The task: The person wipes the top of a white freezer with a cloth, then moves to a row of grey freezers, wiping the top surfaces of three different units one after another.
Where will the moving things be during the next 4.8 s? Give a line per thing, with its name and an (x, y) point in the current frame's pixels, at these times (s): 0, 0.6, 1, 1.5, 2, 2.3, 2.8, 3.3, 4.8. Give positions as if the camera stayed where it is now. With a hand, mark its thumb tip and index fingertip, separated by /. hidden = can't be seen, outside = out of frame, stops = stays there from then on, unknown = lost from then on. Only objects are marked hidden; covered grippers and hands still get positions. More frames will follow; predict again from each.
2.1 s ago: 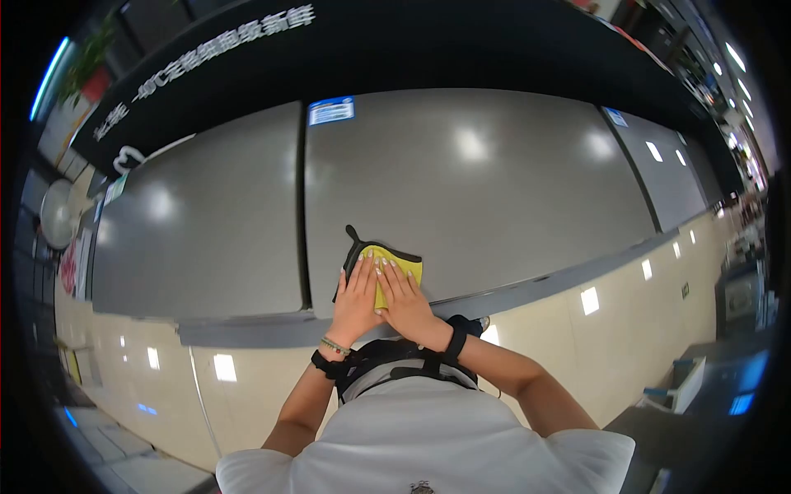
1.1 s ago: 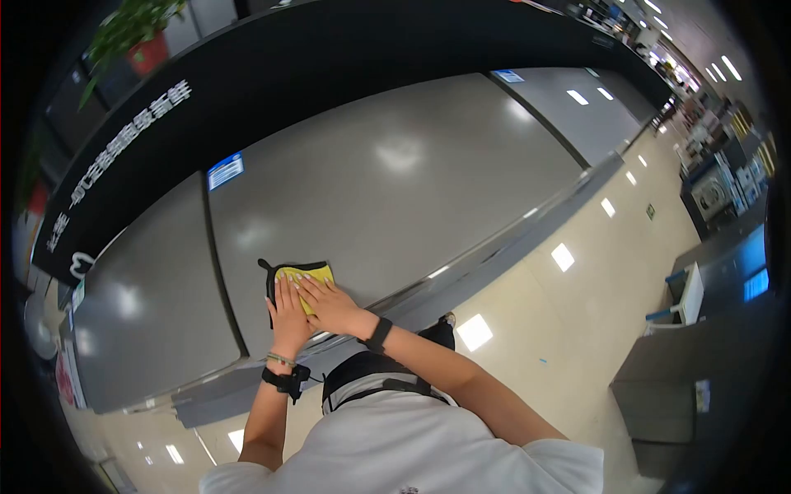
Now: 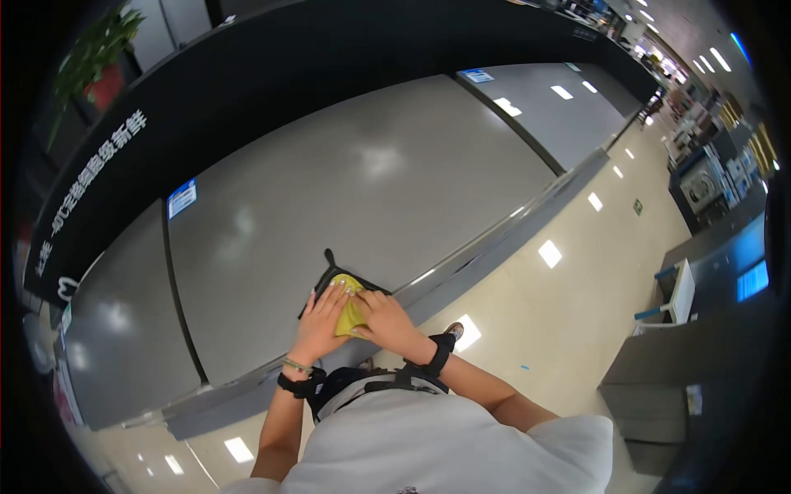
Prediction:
yellow cloth with dark trim: (345, 303) (376, 276) (451, 231) (503, 197) (520, 186) (522, 183) (525, 180) (532, 179) (561, 161)
left hand: (349, 335)/(348, 295) (379, 303)/(378, 262) (457, 257)/(458, 218) (505, 214)/(505, 186) (522, 200)/(521, 175) (522, 199)/(523, 173) (527, 196)/(526, 168) (531, 193)/(528, 169) (564, 177)/(558, 153)
right hand: (358, 333)/(355, 298) (385, 312)/(385, 279) (454, 262)/(461, 232) (510, 220)/(513, 195) (526, 205)/(528, 181) (530, 200)/(531, 178) (533, 195)/(533, 174) (544, 192)/(539, 174) (571, 170)/(568, 156)

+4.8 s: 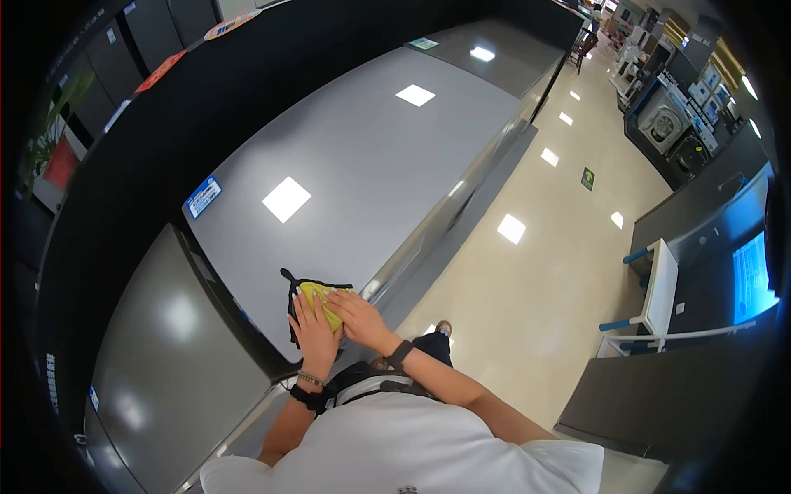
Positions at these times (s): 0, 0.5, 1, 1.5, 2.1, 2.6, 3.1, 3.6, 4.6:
yellow cloth with dark trim: (319, 309) (374, 247) (397, 220) (426, 185) (467, 145) (498, 125) (507, 105) (502, 107) (507, 98)
left hand: (340, 324)/(313, 295) (388, 265)/(367, 236) (407, 239)/(389, 210) (437, 203)/(420, 173) (481, 166)/(465, 138) (497, 138)/(490, 116) (495, 101)/(485, 90) (512, 119)/(501, 100) (509, 111)/(506, 94)
right hand: (342, 317)/(326, 299) (399, 254)/(385, 238) (421, 230)/(407, 215) (452, 191)/(438, 177) (493, 156)/(479, 141) (513, 130)/(501, 118) (515, 95)/(512, 87) (513, 108)/(505, 98) (517, 100)/(512, 94)

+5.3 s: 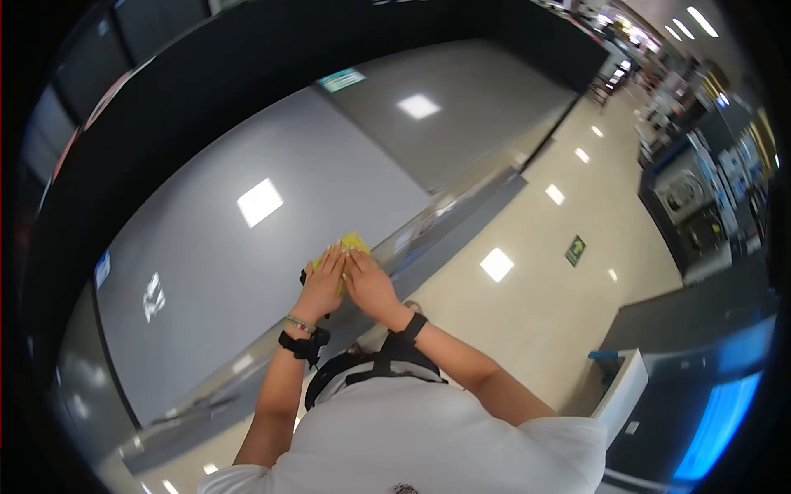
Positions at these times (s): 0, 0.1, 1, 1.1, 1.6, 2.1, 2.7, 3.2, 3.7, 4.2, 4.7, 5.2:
yellow cloth with dark trim: (340, 263) (309, 282) (328, 262) (360, 237) (406, 196) (402, 147) (387, 123) (408, 154) (428, 183) (439, 204) (427, 159) (247, 298)
left hand: (336, 287)/(343, 254) (307, 307)/(308, 272) (331, 287)/(332, 248) (363, 264)/(367, 227) (408, 215)/(405, 179) (406, 161)/(397, 134) (394, 125)/(384, 105) (416, 168)/(403, 140) (433, 198)/(430, 168) (446, 218)/(450, 188) (431, 203)/(420, 158) (270, 330)/(242, 308)
right hand: (348, 277)/(349, 255) (316, 296)/(314, 273) (343, 284)/(339, 252) (373, 264)/(374, 232) (408, 205)/(412, 180) (406, 158)/(404, 137) (393, 126)/(388, 107) (417, 164)/(409, 141) (448, 193)/(438, 173) (452, 200)/(458, 196) (428, 170)/(427, 161) (265, 323)/(246, 314)

